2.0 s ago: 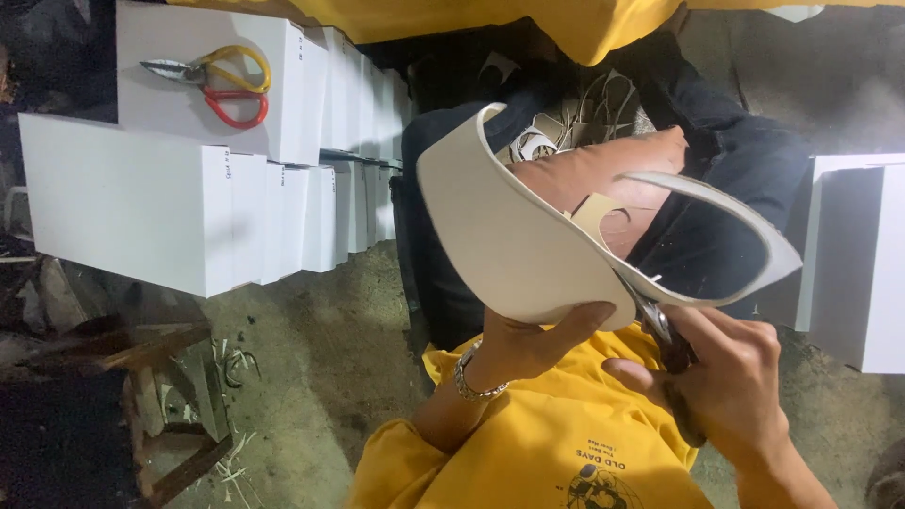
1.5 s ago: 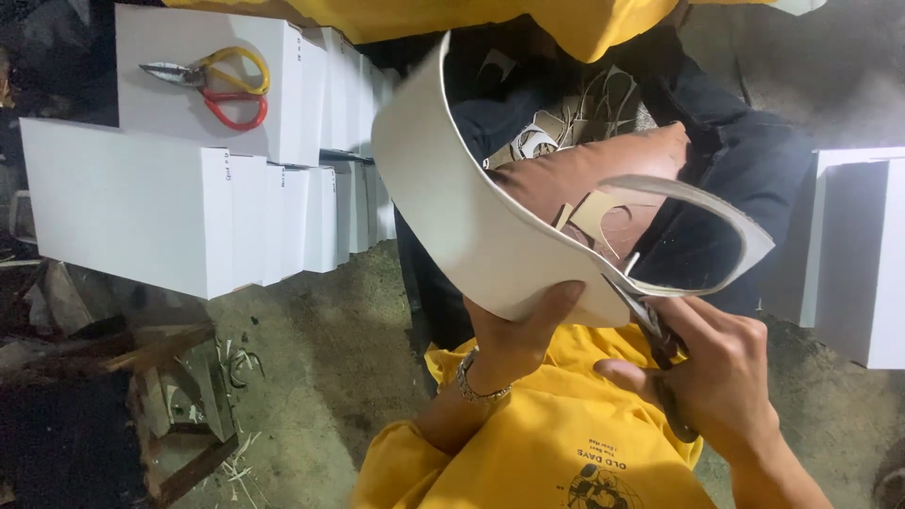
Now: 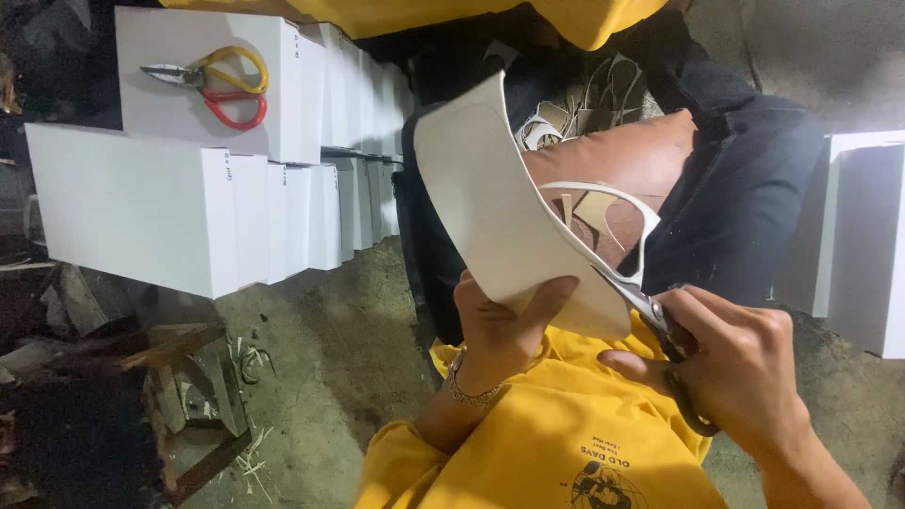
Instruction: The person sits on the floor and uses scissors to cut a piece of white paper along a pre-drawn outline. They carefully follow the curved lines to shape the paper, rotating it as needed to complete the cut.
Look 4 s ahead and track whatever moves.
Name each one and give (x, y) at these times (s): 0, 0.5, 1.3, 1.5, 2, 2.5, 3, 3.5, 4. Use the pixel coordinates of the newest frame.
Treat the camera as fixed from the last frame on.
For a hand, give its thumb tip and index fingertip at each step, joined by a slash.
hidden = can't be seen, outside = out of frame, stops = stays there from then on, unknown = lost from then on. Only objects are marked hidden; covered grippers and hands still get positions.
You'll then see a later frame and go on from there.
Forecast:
white paper sheet with insole outline: (506, 226) (518, 219) (541, 234) (512, 207) (501, 226) (519, 227) (538, 224) (554, 193) (559, 126)
large black-handled scissors: (662, 331) (661, 333) (665, 337) (646, 329) (634, 334) (634, 339) (632, 334) (638, 307) (648, 234)
left hand: (570, 285)/(550, 260) (584, 295)/(566, 257) (575, 305)/(545, 292) (542, 259)/(539, 271) (544, 265)/(527, 273) (557, 266)/(536, 259) (567, 267)/(549, 259) (589, 243)/(571, 244) (592, 173)/(584, 165)
right hand: (605, 357)/(688, 352) (605, 369)/(684, 352) (602, 356)/(691, 357) (590, 354)/(675, 355) (578, 358)/(642, 348) (573, 352)/(624, 337) (571, 345)/(633, 347) (580, 319)/(643, 327) (597, 246)/(651, 261)

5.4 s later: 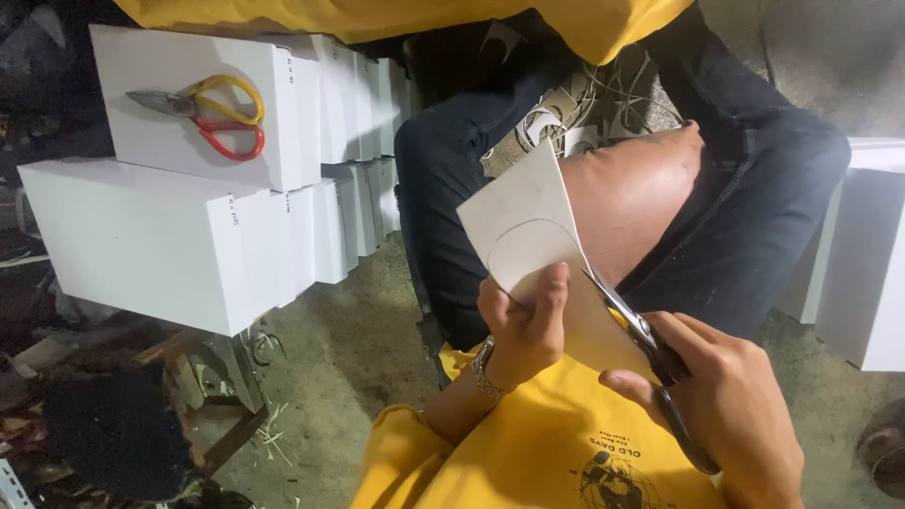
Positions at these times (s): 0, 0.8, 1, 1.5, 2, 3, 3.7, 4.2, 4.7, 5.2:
white paper sheet with insole outline: (560, 276) (551, 287) (566, 310) (570, 312) (580, 316) (580, 320) (581, 333) (583, 343) (584, 320) (588, 320)
large black-handled scissors: (653, 353) (651, 333) (648, 359) (642, 362) (648, 355) (645, 356) (653, 354) (657, 352) (669, 353) (673, 359)
left hand: (568, 273)/(555, 279) (551, 276)/(538, 284) (579, 275)/(550, 272) (578, 277)/(533, 254) (603, 294)/(574, 279) (620, 337)/(568, 291) (613, 315)/(565, 284) (633, 357)/(578, 306) (600, 318)/(588, 266) (598, 326)/(605, 275)
right hand: (601, 379)/(637, 336) (619, 355)/(632, 344) (607, 378)/(612, 326) (600, 385)/(621, 343) (598, 387)/(633, 348) (598, 388)/(656, 370) (603, 385)/(658, 364) (605, 389)/(670, 369) (611, 389)/(682, 369) (617, 394)/(688, 368)

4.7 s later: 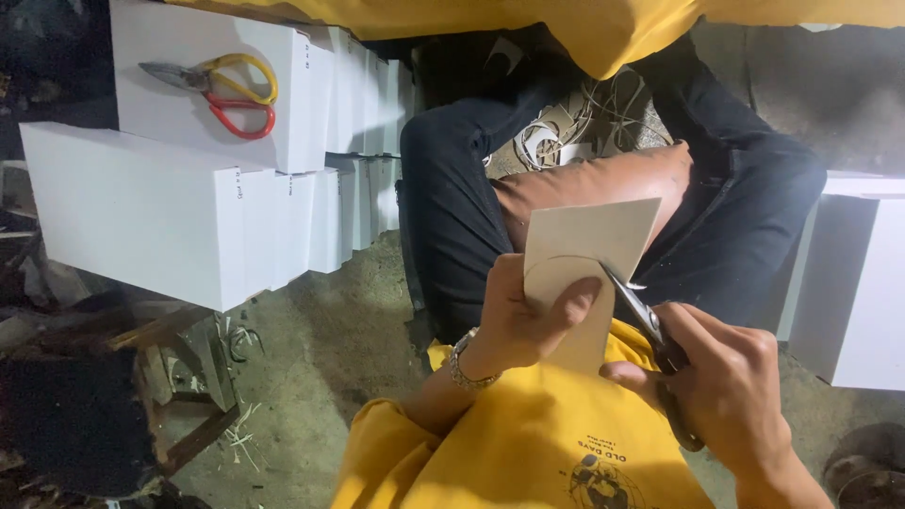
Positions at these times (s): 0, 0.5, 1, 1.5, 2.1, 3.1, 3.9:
white paper sheet with insole outline: (583, 304) (586, 304) (582, 317) (571, 326) (566, 312) (529, 288) (510, 295)
large black-handled scissors: (659, 342) (662, 350) (666, 347) (673, 351) (683, 335) (657, 329) (668, 343)
left hand: (599, 300)/(588, 254) (597, 308)/(604, 263) (599, 314)/(611, 283) (603, 315)/(617, 291) (574, 307)/(587, 296) (618, 296)/(592, 242) (600, 316)/(612, 279)
right hand: (604, 375)/(670, 359) (608, 380)/(676, 359) (613, 382)/(659, 330) (624, 380)/(665, 321) (627, 361)/(661, 299) (603, 347)/(641, 299) (607, 368)/(641, 277)

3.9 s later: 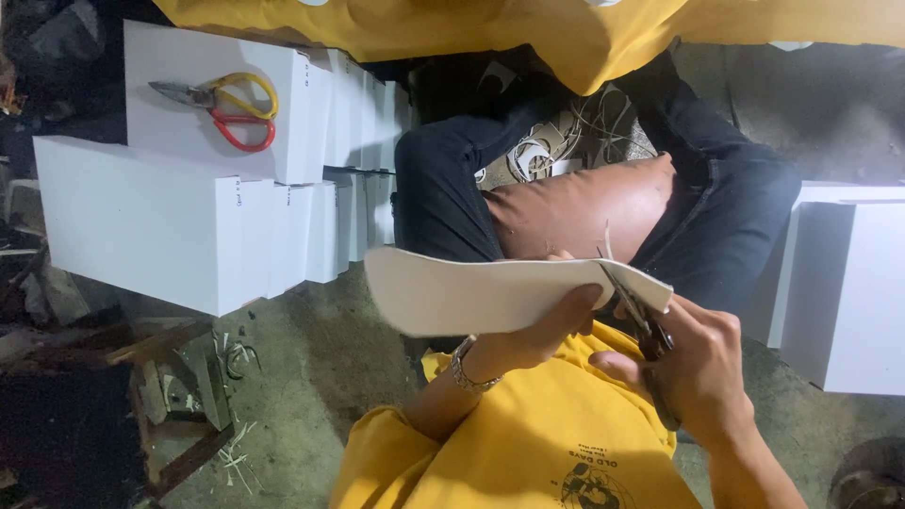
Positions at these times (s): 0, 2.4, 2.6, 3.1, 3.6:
white paper sheet with insole outline: (498, 294) (493, 229) (546, 216) (604, 183) outside
large black-handled scissors: (649, 336) (680, 321) (665, 288) (656, 292) (636, 260)
left hand: (584, 313)/(596, 278) (581, 299)/(549, 235) (604, 319)/(606, 288) (649, 190)/(629, 184) outside
right hand: (591, 362)/(623, 275) (632, 328)/(634, 310) (617, 294)/(614, 292) (632, 290)/(618, 305) (625, 246)/(598, 253)

